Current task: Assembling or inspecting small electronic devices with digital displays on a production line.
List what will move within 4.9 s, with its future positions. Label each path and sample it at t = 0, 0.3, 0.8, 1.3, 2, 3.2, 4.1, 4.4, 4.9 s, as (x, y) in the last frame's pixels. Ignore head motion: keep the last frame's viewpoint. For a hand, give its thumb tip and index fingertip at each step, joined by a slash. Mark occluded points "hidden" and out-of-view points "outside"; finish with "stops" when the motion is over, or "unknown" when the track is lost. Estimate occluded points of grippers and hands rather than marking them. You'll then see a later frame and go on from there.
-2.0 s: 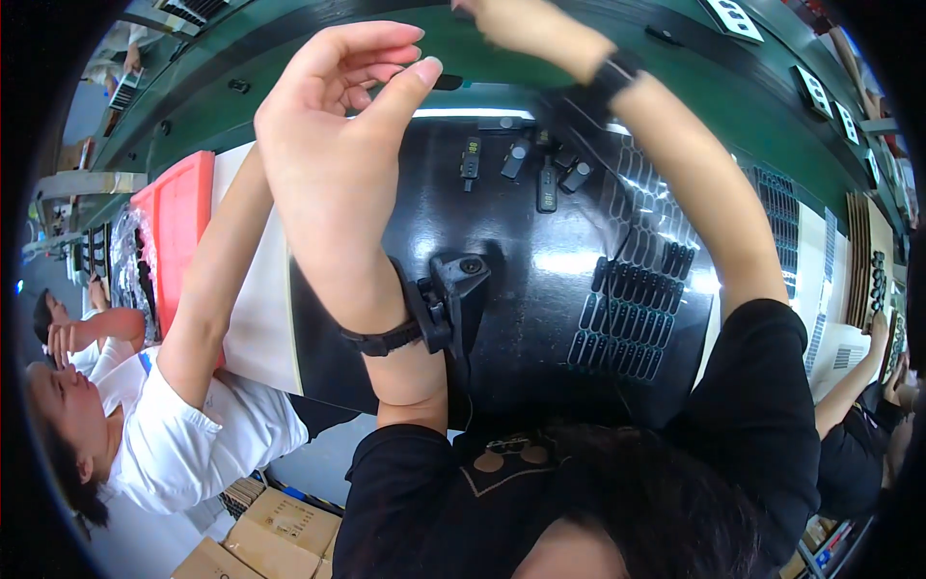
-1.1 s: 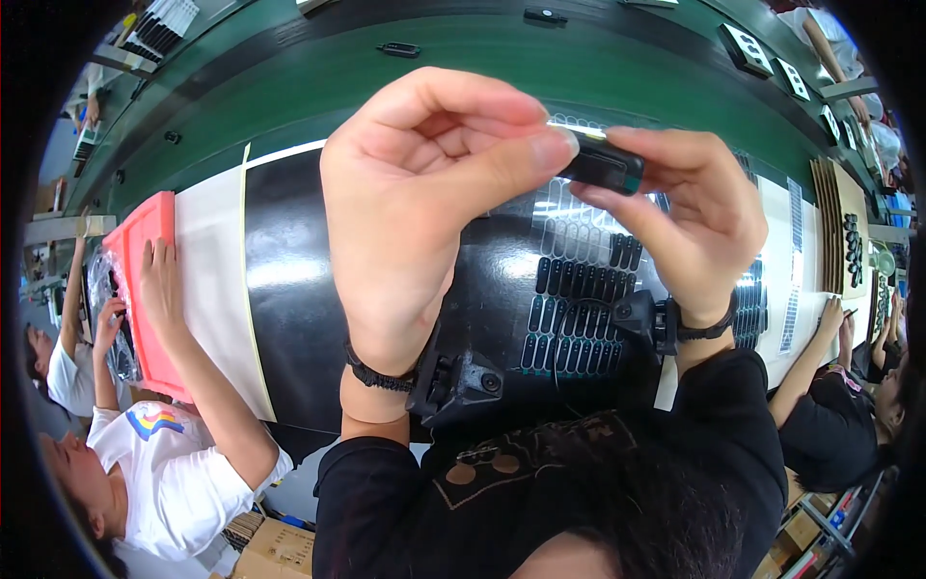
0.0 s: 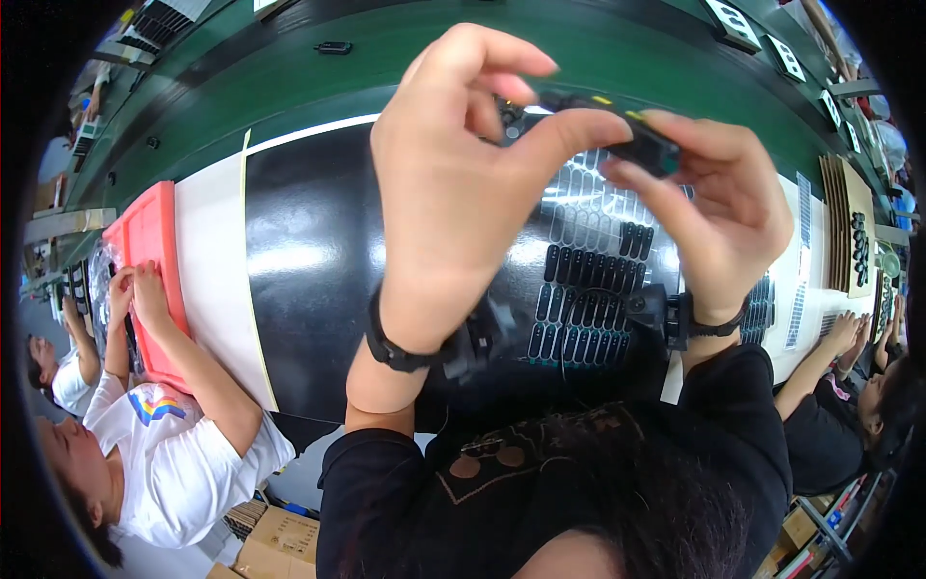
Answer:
small black electronic device: hidden hidden hidden hidden (592, 184) (639, 215) (526, 85) hidden hidden
small black electronic device: hidden hidden (522, 107) (522, 107) (522, 107) (522, 107) (522, 105) (522, 104) (590, 119)
black oval screen cover: hidden hidden hidden hidden hidden (647, 223) (528, 85) hidden hidden
black oval screen cover: hidden hidden hidden hidden hidden hidden hidden (411, 101) (479, 134)
left hand: (534, 107)/(532, 79) (601, 111)/(598, 107) (320, 63)/(323, 67) (554, 201)/(554, 187) (602, 284)/(592, 282) (613, 239)/(568, 96) (516, 98)/(471, 27) (385, 85)/(363, 79) (451, 127)/(435, 100)
right hand: (635, 177)/(659, 118) (631, 152)/(642, 101) outside (582, 3)/(554, 11) (592, 190)/(576, 182) (616, 233)/(636, 174) (545, 96)/(525, 72) (515, 108)/(501, 95) (584, 129)/(559, 97)

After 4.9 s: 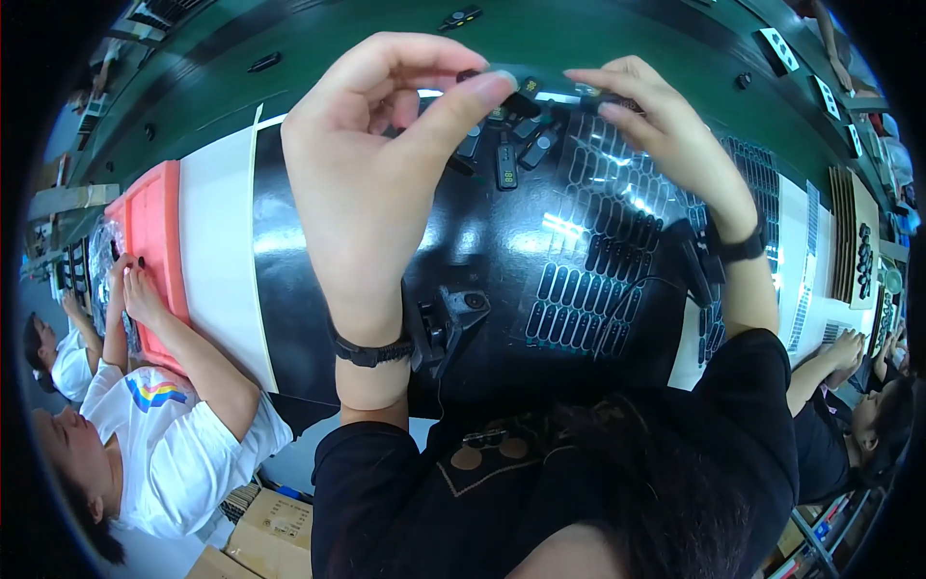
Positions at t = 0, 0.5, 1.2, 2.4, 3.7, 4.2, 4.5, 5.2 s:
small black electronic device: (611, 101) (637, 162) (644, 162) hidden hidden hidden hidden hidden
small black electronic device: hidden hidden hidden (522, 81) (574, 113) hidden hidden hidden
black oval screen cover: (506, 97) (643, 167) (649, 168) hidden hidden hidden hidden hidden
left hand: (479, 88)/(464, 61) (584, 154)/(568, 141) (590, 156)/(578, 141) (456, 98)/(425, 34) (511, 113)/(501, 64) (459, 53)/(409, 43) (577, 140)/(566, 113) (663, 220)/(665, 213)
right hand: (604, 110)/(581, 77) (621, 198)/(649, 130) (613, 213)/(659, 133) (540, 87)/(525, 66) (580, 142)/(573, 85) (542, 18)/outside (533, 13)/outside (665, 140)/(655, 139)

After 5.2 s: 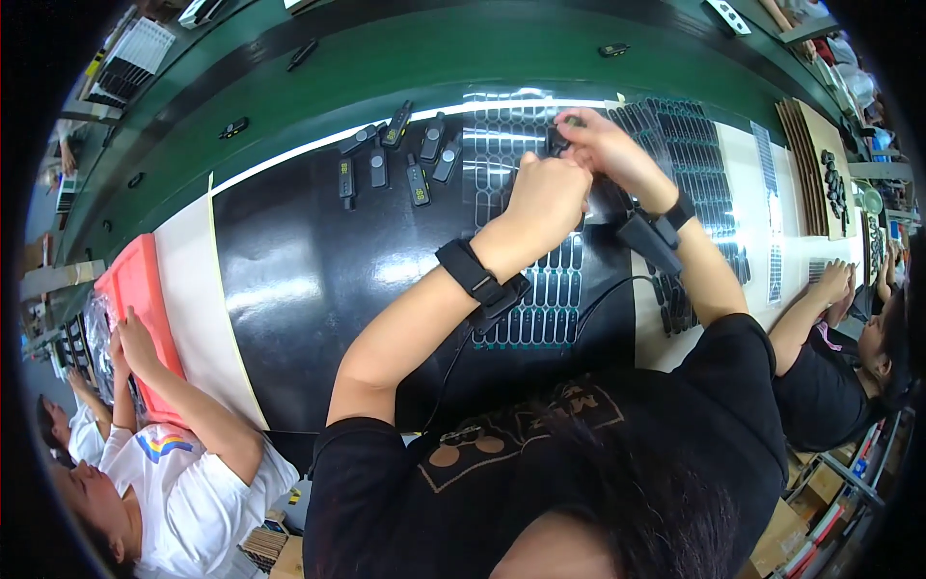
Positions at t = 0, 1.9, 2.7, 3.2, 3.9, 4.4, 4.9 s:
small black electronic device: (560, 139) (500, 156) (502, 155) (430, 101) hidden hidden hidden
small black electronic device: hidden hidden hidden hidden (364, 48) (413, 149) (434, 149)
black oval screen cover: hidden (503, 162) (508, 161) (434, 100) hidden hidden hidden
black oval screen cover: hidden (369, 59) (299, 59) (268, 62) hidden hidden hidden
black oval screen cover: hidden hidden hidden hidden hidden (413, 157) (438, 153)
left hand: (578, 203)/(578, 195) (438, 153)/(378, 83) (465, 153)/(388, 76) (387, 134)/(303, 75) (309, 148)/(195, 98) (348, 177)/(261, 97) (364, 173)/(287, 98)
right hand: (561, 123)/(555, 125) (515, 185)/(514, 128) (516, 183)/(517, 127) (455, 119)/(440, 85) (333, 59)/(350, 41) (421, 177)/(415, 113) unknown

